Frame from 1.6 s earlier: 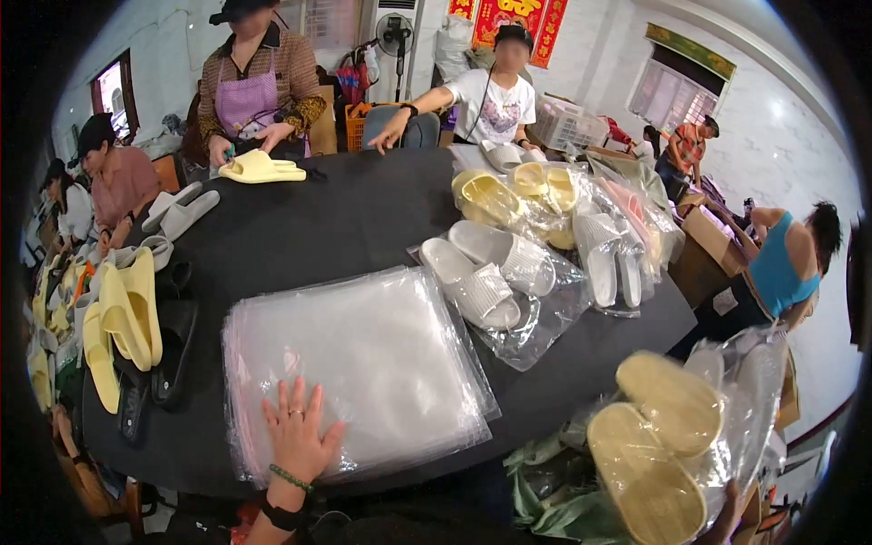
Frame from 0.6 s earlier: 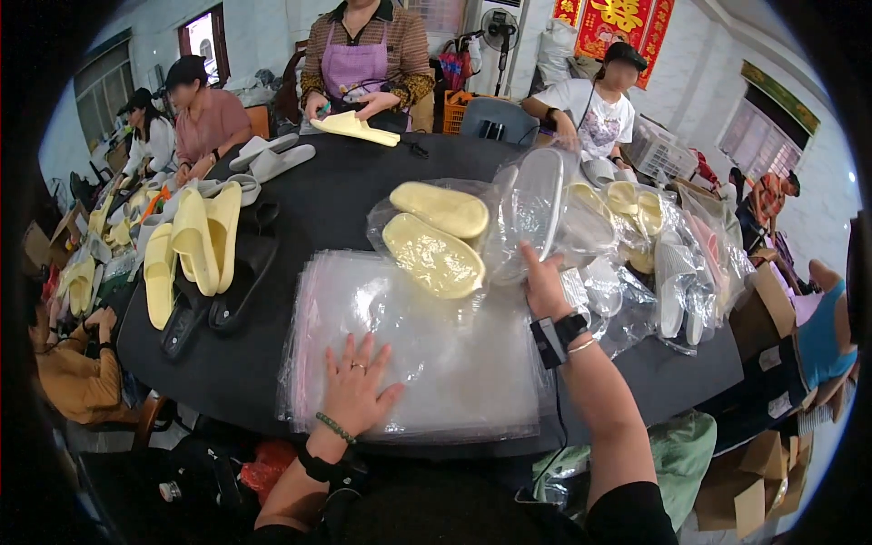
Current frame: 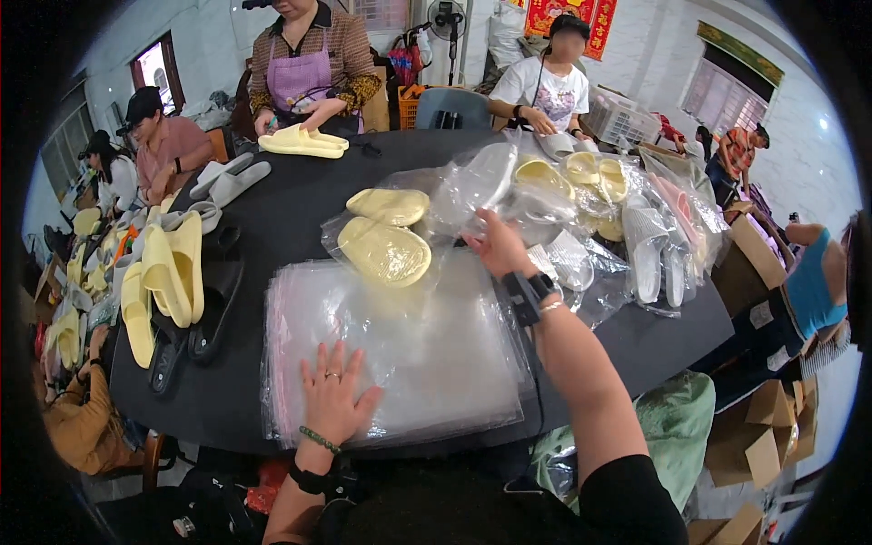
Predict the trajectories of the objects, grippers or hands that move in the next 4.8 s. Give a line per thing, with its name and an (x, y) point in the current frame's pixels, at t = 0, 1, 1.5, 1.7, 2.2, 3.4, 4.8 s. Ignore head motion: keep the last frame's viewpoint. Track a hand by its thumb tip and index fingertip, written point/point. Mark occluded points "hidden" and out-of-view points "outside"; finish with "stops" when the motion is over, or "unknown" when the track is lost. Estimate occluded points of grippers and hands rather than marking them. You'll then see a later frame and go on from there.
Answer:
pair of yellow slippers: (386, 234) (386, 234) (370, 227) (356, 224) (371, 307) (372, 314) (387, 340)
clear plastic bag: (386, 238) (386, 238) (380, 224) (379, 204) (378, 299) (384, 319) (387, 356)
clear plastic bag: (470, 188) (458, 203) stops
left hand: (376, 392)/(357, 354) (376, 393)/(355, 355) (382, 390)/(361, 354) (381, 391)/(359, 354) (380, 390)/(359, 360) (320, 261)/(320, 265) (378, 359)/(365, 329)
right hand: (478, 210)/(480, 215) (485, 255)/(493, 247) (394, 245)/(417, 217) (398, 237)/(421, 176) (498, 337)/(454, 339) (488, 380)/(465, 334) (469, 410)/(465, 314)

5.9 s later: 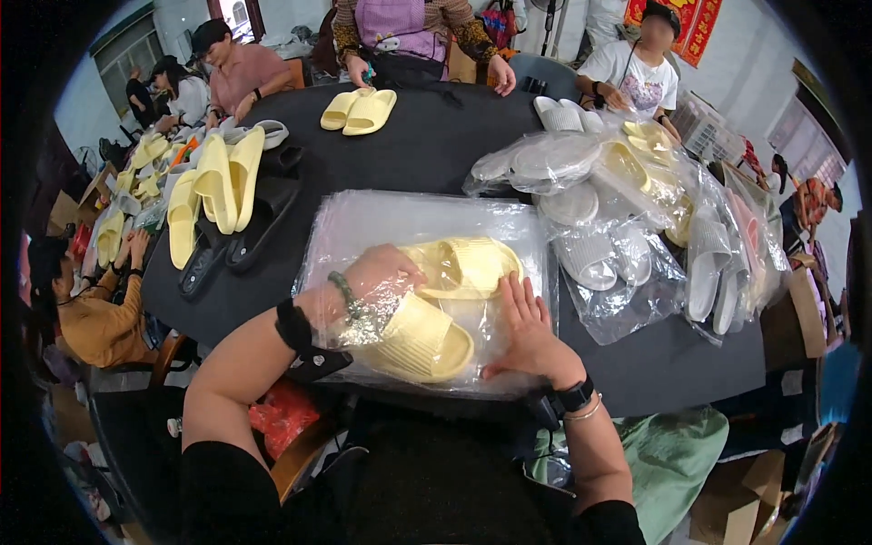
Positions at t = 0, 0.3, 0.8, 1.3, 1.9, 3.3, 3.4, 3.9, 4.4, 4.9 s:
pair of yellow slippers: (433, 302) (429, 270) (429, 278) (259, 243) (321, 133) (410, 146) stops
pair of white slippers: (542, 159) (542, 159) (542, 159) (542, 159) (542, 159) (542, 159) (542, 159) (542, 159) (520, 101) (391, 283)
clear plastic bag: (429, 307) (419, 276) (426, 287) (407, 284) (407, 284) hidden hidden hidden hidden hidden
clear plastic bag: (534, 162) (534, 162) (534, 162) (534, 162) (534, 162) (534, 162) (534, 162) (534, 162) (521, 104) (394, 289)
left hand: (425, 282)/(416, 280) (424, 223)/(427, 233) (438, 280)/(428, 277) (253, 222)/(255, 228) (344, 113)/(335, 109) (401, 319)/(391, 275) (401, 319)/(392, 274) (403, 320)/(391, 275) (402, 319)/(392, 275) (366, 285)/(370, 267)
right hand: (488, 377)/(508, 279) (473, 348)/(493, 249) (468, 359)/(496, 263) (472, 359)/(494, 265) (466, 373)/(471, 305) (477, 358)/(478, 294) (513, 300)/(519, 241) (544, 201)/(531, 147) (596, 96)/(605, 79) (511, 278)/(506, 276)

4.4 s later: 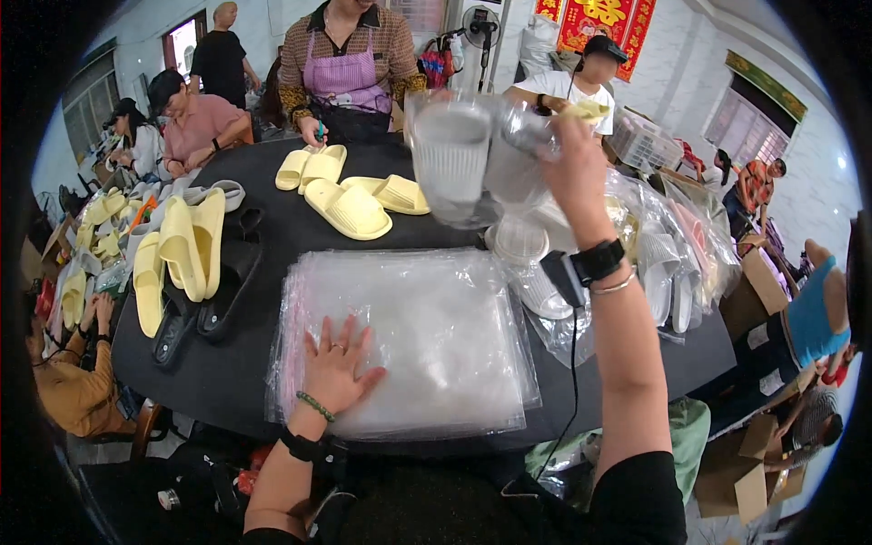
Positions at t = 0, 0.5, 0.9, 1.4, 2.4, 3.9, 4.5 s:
pair of white slippers: (477, 157) (368, 339) (385, 318) (389, 338) (397, 337) (241, 218) (368, 314)
clear plastic bag: (477, 159) (372, 345) (388, 327) (396, 340) (393, 347) (402, 342) hidden
left hand: (381, 372)/(365, 331) (345, 344)/(345, 326) (296, 294)/(300, 280) (313, 336)/(295, 304) (306, 339)/(319, 328) (202, 230)/(199, 223) (357, 320)/(351, 314)
right hand: (545, 143)/(553, 126) (480, 321)/(475, 319) (504, 363)/(497, 355) (498, 372)/(492, 382) (498, 405)/(493, 308) (484, 405)/(491, 311) (465, 409)/(476, 337)

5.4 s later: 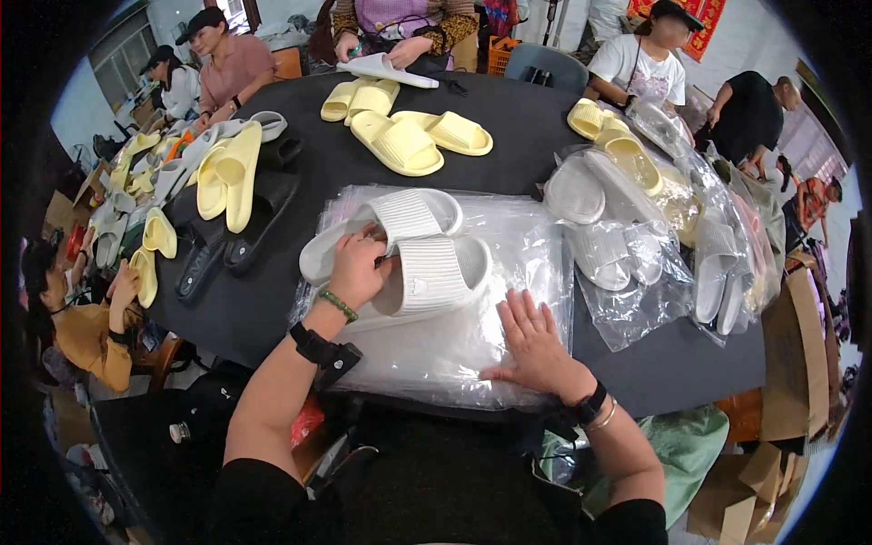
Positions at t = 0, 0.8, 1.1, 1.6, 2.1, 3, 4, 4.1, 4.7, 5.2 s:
pair of white slippers: (402, 256) (449, 127) (455, 144) stops
pair of white slippers: (597, 188) (597, 188) (597, 188) (598, 193) (651, 147) (451, 279) (450, 284) (445, 294) stops
clear plastic bag: (601, 191) (601, 191) (601, 191) (601, 196) (644, 148) (431, 286) (440, 287) (436, 289) (424, 288) (432, 275)
left hand: (390, 264)/(382, 260) (437, 161)/(438, 130) (425, 308)/(423, 269) (421, 315)/(416, 278) (423, 314)/(418, 279) (340, 287)/(349, 256) (328, 248)/(316, 221) (320, 257)/(309, 233) (301, 234)/(317, 235) (406, 213)/(384, 161)
right hand: (487, 381)/(505, 305) (480, 377)/(503, 304) (495, 367)/(500, 303) (588, 236)/(588, 186) (698, 149)/(689, 158) (541, 295)/(546, 265) (554, 233)/(564, 219) (550, 231)/(568, 206) (511, 379)/(537, 281) (521, 377)/(544, 281)

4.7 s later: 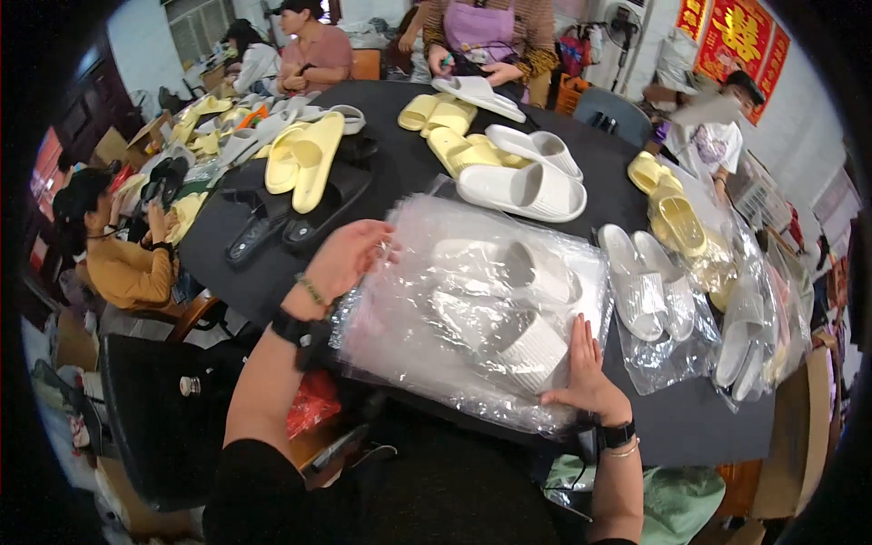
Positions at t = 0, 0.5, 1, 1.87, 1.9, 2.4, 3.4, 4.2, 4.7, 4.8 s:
pair of white slippers: (504, 311) (504, 311) (504, 311) (529, 322) (530, 321) (368, 276) (453, 272) (444, 263) (449, 250) (476, 208)
clear plastic bag: (480, 307) (490, 295) (490, 312) (499, 313) (500, 312) (481, 315) (511, 324) hidden hidden hidden
left hand: (376, 229)/(390, 235) (478, 233)/(465, 180) (462, 289)/(442, 277) (527, 317)/(541, 301) (526, 316)/(537, 303) (363, 274)/(368, 263) (448, 269)/(440, 266) (441, 257)/(430, 254) (443, 236)/(438, 234) (474, 199)/(469, 195)
right hand: (539, 408)/(581, 321) (550, 408)/(588, 323) (545, 409)/(584, 320) (536, 409)/(578, 328) (536, 410)/(578, 329) (528, 406)/(572, 324) (566, 346)/(577, 305) (530, 394)/(562, 320) (516, 400)/(550, 338) (517, 399)/(554, 338)

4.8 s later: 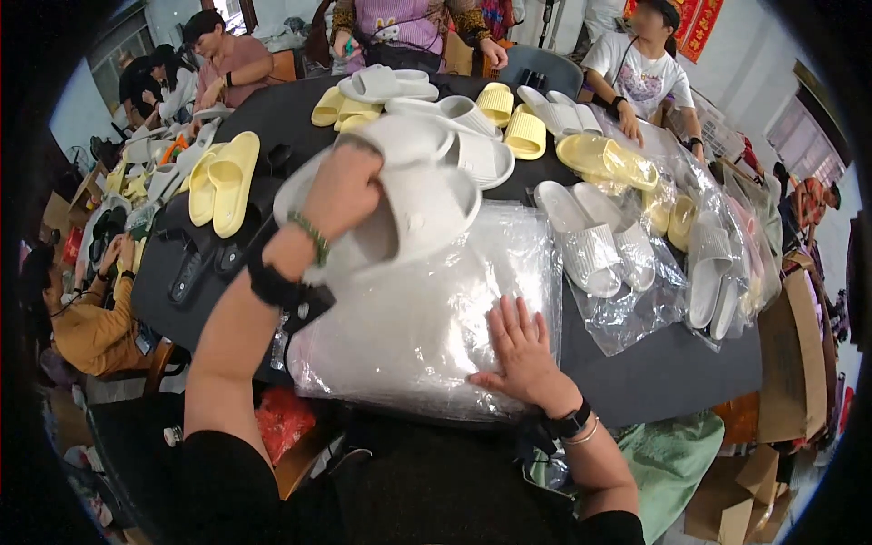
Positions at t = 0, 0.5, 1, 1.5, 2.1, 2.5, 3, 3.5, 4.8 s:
pair of white slippers: (388, 191) (419, 168) stops
pair of white slippers: (594, 238) (594, 238) (594, 238) (588, 230) (595, 222) (638, 162) (397, 294) (402, 301) (381, 293)
clear plastic bag: (612, 268) (612, 268) (612, 268) (610, 252) (614, 247) (631, 186) (429, 303) (439, 311) (430, 306)
left hand: (375, 184)/(370, 181) (446, 271)/(451, 224) (421, 345)/(420, 301) (421, 343)/(421, 299) (431, 338)/(427, 294) (410, 331)/(410, 291) (270, 272)/(284, 258) (356, 277)/(350, 270) (330, 295)/(343, 272)
right hand: (472, 380)/(496, 309) (469, 379)/(494, 310) (561, 304)/(586, 236) (583, 294)/(593, 231) (604, 275)/(607, 234) (656, 236)/(666, 218) (509, 383)/(479, 326) (590, 294)/(614, 264) (480, 370)/(497, 285)

